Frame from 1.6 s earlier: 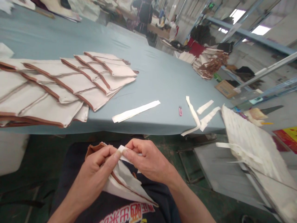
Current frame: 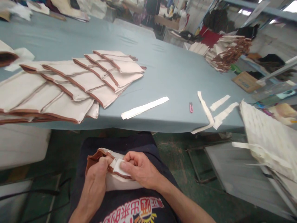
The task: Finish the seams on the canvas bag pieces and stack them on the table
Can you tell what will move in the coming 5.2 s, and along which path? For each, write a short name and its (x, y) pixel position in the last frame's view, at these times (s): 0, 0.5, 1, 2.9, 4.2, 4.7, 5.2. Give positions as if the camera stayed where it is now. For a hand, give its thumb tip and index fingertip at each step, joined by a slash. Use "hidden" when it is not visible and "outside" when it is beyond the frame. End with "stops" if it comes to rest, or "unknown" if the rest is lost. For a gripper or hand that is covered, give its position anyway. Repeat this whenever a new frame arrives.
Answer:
cream canvas bag piece with brown trim: (113, 173) (117, 174) (122, 165) stops
white fabric strip: (120, 167) (125, 164) (132, 159) (133, 154) (133, 153) (133, 155) (131, 159)
left hand: (109, 154)/(111, 176) (120, 157)/(112, 177) (126, 147)/(114, 169) (125, 151)/(121, 163) (130, 157)/(127, 160) (132, 157)/(129, 165) (128, 156)/(127, 165)
right hand: (114, 165)/(125, 168) (122, 161)/(131, 166) (125, 157)/(134, 164) (124, 154)/(133, 158) (124, 152)/(134, 157) (123, 152)/(135, 158) (129, 146)/(135, 156)

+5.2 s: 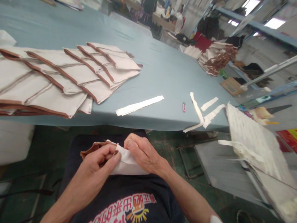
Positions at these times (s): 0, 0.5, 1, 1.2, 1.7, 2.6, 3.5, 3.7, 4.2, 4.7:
cream canvas bag piece with brown trim: (116, 163) (118, 162) (120, 162) (120, 163) (119, 164) (118, 165) (123, 160) (126, 158) (121, 161) (116, 162)
white fabric strip: (125, 155) (125, 154) (132, 166) (132, 166) (130, 167) (132, 161) (141, 164) (142, 165) (135, 175) (128, 186)
left hand: (122, 152)/(121, 161) (123, 152)/(120, 161) (125, 155)/(123, 166) (125, 157)/(124, 167) unknown
right hand: (123, 142)/(129, 153) (119, 151)/(125, 151) (119, 152)/(128, 158) (119, 152)/(126, 160) (112, 149)/(122, 160) (129, 163)/(138, 165) (167, 152)/(167, 156) (147, 146)/(146, 141) (106, 182)/(98, 142) (102, 191)/(125, 162)

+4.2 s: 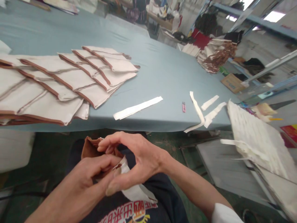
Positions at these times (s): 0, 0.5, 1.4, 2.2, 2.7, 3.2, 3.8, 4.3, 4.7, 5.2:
cream canvas bag piece with brown trim: (119, 168) (114, 170) (121, 171) (121, 171) (120, 171) (119, 171) (119, 174) (128, 180) (129, 183) (125, 187)
white fabric strip: (134, 183) (127, 195) (131, 187) (131, 186) (130, 185) (129, 183) (134, 187) (137, 204) (126, 200) (123, 206)
right hand: (101, 195)/(93, 151) (100, 202)/(124, 169) (126, 171)/(132, 170) (127, 167)/(135, 169) (123, 170)/(132, 168) (117, 160)/(130, 167) (120, 166)/(134, 166) (118, 186)/(136, 175) (128, 175)/(130, 179) (125, 183)/(136, 181)

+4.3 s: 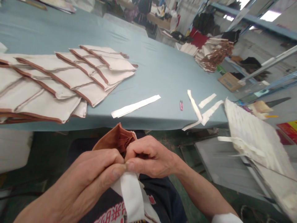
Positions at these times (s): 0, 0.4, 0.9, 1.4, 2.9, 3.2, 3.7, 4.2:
cream canvas bag piece with brown trim: (124, 173) (126, 178) (123, 182) (121, 188) (121, 179) (119, 179) (122, 178) (122, 171)
white fabric strip: (133, 196) (123, 194) (120, 200) (117, 209) (120, 206) (131, 206) (151, 205) (155, 188)
right hand: (115, 178)/(133, 169) (125, 169)/(127, 174) (123, 178)/(133, 176) (117, 190)/(132, 178) (109, 176)/(126, 168) (112, 173)/(131, 164) (122, 163)/(125, 167) (127, 148)/(133, 157)

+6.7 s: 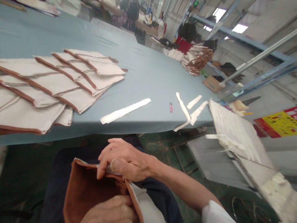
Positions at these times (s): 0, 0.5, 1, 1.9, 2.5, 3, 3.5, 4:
cream canvas bag piece with brown trim: (114, 195) (95, 179) (108, 170) (115, 175) (112, 176) (107, 178) (109, 179) (106, 178)
right hand: (105, 161)/(104, 186) (111, 158)/(117, 156) (115, 153)/(127, 150) (116, 154)/(124, 154) (110, 160)/(121, 155) (111, 155)/(117, 153) (109, 157)/(118, 155) (101, 158)/(120, 154)

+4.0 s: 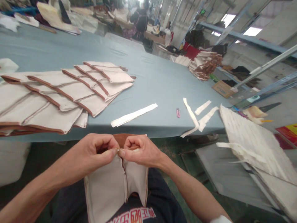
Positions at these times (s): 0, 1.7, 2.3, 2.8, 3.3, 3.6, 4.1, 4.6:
cream canvas bag piece with brown trim: (116, 177) (110, 176) (109, 179) (108, 182) (108, 182) (106, 185) (107, 188) (110, 177)
left hand: (118, 152)/(111, 159) (110, 154)/(110, 164) (103, 157)/(118, 159) (110, 163)/(117, 162) unknown
right hand: (112, 158)/(129, 155) (120, 155)/(121, 155) (117, 159)/(124, 159) (122, 165)/(124, 164) (111, 177)/(127, 166) (105, 179)/(129, 163) (110, 175)/(126, 163) (126, 161)/(133, 155)

